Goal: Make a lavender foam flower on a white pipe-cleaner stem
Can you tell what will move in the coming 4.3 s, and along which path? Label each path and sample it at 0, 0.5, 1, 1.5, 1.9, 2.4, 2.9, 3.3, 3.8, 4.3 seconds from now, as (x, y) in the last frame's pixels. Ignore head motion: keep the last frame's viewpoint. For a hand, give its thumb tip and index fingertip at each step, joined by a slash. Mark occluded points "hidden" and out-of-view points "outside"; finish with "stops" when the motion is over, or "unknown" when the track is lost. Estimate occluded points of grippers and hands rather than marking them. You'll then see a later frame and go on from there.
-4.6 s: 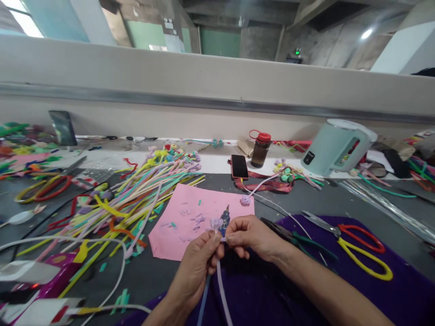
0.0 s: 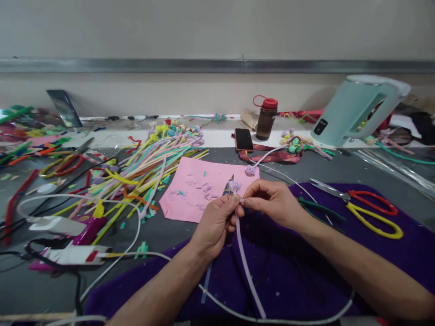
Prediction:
lavender flower on pale pipe-cleaner stem: (240, 243) (238, 250) (235, 250) (239, 246) (241, 246) (226, 244) (223, 245) (239, 246) (239, 242) (238, 242)
blue hot glue gun: (228, 188) (228, 188) (228, 188) (228, 188) (228, 188) (230, 198) (255, 180) (278, 186) (277, 197) (274, 197)
small lavender petal piece: (241, 200) (241, 204) (239, 204) (240, 204) (241, 206) (220, 194) (215, 191) (234, 196) (236, 200) (236, 200)
left hand: (239, 197)/(241, 211) (239, 201)/(241, 221) (236, 201)/(238, 221) (238, 201)/(240, 217) (238, 201)/(241, 216) (219, 192)/(220, 202) (212, 192)/(213, 201) (228, 197)/(231, 206) (232, 198)/(236, 210) (232, 198)/(236, 211)
right hand: (246, 203)/(246, 203) (245, 206)/(245, 207) (243, 205)/(244, 207) (245, 207)/(247, 209) (246, 205)/(245, 208) (237, 216)/(240, 200) (260, 189)/(254, 182) (285, 199)/(268, 200) (284, 211)/(271, 220) (281, 215)/(274, 226)

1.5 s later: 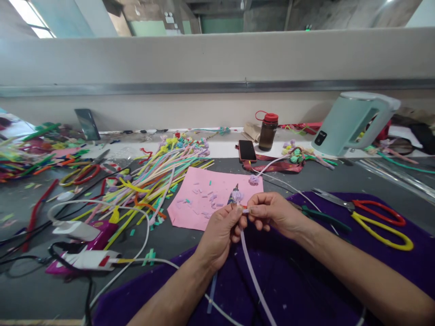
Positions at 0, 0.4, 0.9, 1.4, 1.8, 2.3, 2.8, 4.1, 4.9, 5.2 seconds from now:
lavender flower on pale pipe-cleaner stem: (245, 251) (247, 251) (232, 248) (230, 248) (245, 251) (244, 247) stops
blue hot glue gun: (232, 198) (232, 198) (236, 206) (259, 188) (280, 192) (280, 203) (277, 203) (272, 207) stops
small lavender petal piece: (245, 210) (246, 211) (226, 200) (222, 197) (239, 203) (242, 206) (242, 206) (237, 205) stops
left hand: (243, 207)/(245, 223) (243, 207)/(247, 222) (225, 198)/(227, 208) (220, 197)/(221, 206) (234, 203)/(237, 212) (238, 204)/(241, 216) stops
right hand: (250, 212)/(252, 215) (251, 210)/(250, 214) (242, 223)/(245, 208) (263, 196)/(258, 190) (287, 204)/(272, 206) (287, 217)/(276, 226) (285, 220)/(279, 232) (281, 223)/(286, 242) (281, 224)/(280, 237) (284, 224)/(282, 237)

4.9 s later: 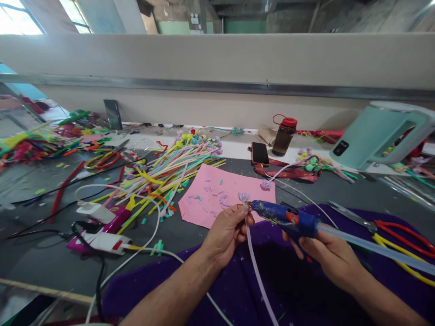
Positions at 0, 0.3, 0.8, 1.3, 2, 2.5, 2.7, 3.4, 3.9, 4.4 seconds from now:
lavender flower on pale pipe-cleaner stem: (252, 254) (252, 254) (241, 245) (248, 257) (247, 247) (249, 257) (249, 260) (248, 263) (245, 263) (242, 265)
blue hot glue gun: (287, 218) (288, 218) (262, 223) (261, 210) stops
small lavender petal piece: (249, 207) (250, 208) (238, 196) (258, 217) (264, 204) hidden hidden hidden hidden hidden
left hand: (249, 207)/(252, 220) (249, 207)/(251, 219) (233, 196)/(235, 203) (253, 211)/(255, 229) (254, 214)/(261, 224) (262, 225)/(267, 237) (264, 227)/(268, 240) (264, 229)/(269, 241) (265, 226)/(267, 240) (263, 222)/(266, 243)
right hand: (297, 235)/(293, 248) (300, 235)/(296, 249) (273, 236)/(267, 219) (270, 219)/(263, 213) (273, 202)/(270, 205) (275, 213)/(273, 218) (275, 215)/(272, 219) (274, 218)/(271, 223) (274, 222)/(272, 225) (272, 225)/(271, 228)

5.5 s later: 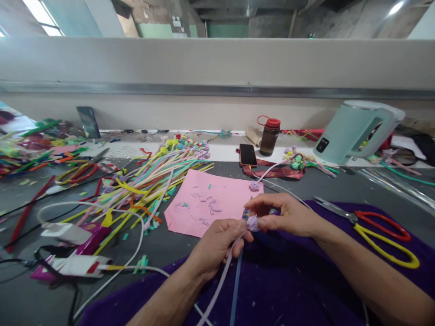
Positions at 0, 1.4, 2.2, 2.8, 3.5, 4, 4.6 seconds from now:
lavender flower on pale pipe-cleaner stem: (226, 267) (226, 259) (236, 259) (235, 257) (244, 256) (214, 241) (209, 254)
blue hot glue gun: (245, 217) (245, 217) (245, 217) (245, 217) (245, 217) (245, 217) (258, 214)
left hand: (245, 221)/(252, 242) (243, 222)/(242, 234) (240, 219)/(244, 224) (235, 217)/(230, 222) (236, 217)/(231, 221) (209, 197)/(207, 201) (211, 201)/(212, 205)
right hand: (257, 225)/(246, 211) (259, 192)/(265, 201) (261, 195)/(268, 206) (233, 239)/(238, 249) (235, 238)/(237, 252) outside (268, 224)/(267, 219)

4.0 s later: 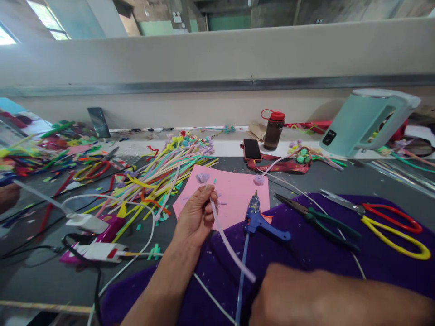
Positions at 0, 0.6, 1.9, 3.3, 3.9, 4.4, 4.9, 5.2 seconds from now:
lavender flower on pale pipe-cleaner stem: (220, 229) (216, 241) (236, 240) (232, 238) (234, 244) (239, 247) stops
blue hot glue gun: (257, 220) (262, 204) (271, 204) (276, 205) (247, 218) stops
left hand: (214, 189)/(212, 192) (216, 192)/(217, 196) (236, 200)/(235, 207) (227, 197)/(229, 203) (241, 207)/(243, 214) (250, 213)/(248, 222) stops
right hand: (264, 325)/outside (272, 214)/(271, 210) (273, 220)/(275, 229) (272, 223)/(274, 223) (265, 206)/(261, 208) (258, 208)/(257, 214) stops

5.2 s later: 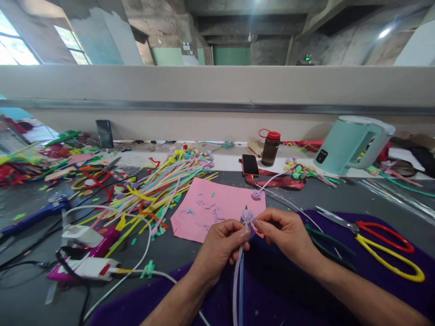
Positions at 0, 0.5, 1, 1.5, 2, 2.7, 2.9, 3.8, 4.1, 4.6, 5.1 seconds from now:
lavender flower on pale pipe-cleaner stem: (237, 265) (220, 259) (198, 246) (199, 250) (199, 252) (215, 265) (220, 265) (232, 255) (234, 255) (233, 259) (232, 260)
small lavender petal piece: hidden hidden hidden hidden hidden (233, 197) (239, 195) (236, 218) (238, 220) stops
left hand: (250, 229)/(249, 239) (229, 214)/(227, 223) (200, 202)/(203, 204) (200, 202)/(203, 203) (201, 202)/(205, 206) (219, 209)/(223, 212) (224, 210)/(227, 213) (235, 213)/(234, 219) (237, 215)/(236, 225) (236, 214)/(236, 228) (236, 215)/(236, 229)
right hand: (258, 223)/(257, 231) (260, 223)/(260, 229) (248, 221)/(249, 227) (220, 211)/(218, 212) (213, 202)/(212, 201) (231, 198)/(233, 202) (238, 198)/(240, 201) (241, 219)/(243, 222) (244, 221)/(243, 227) (239, 217)/(242, 220) (241, 220)/(243, 222)

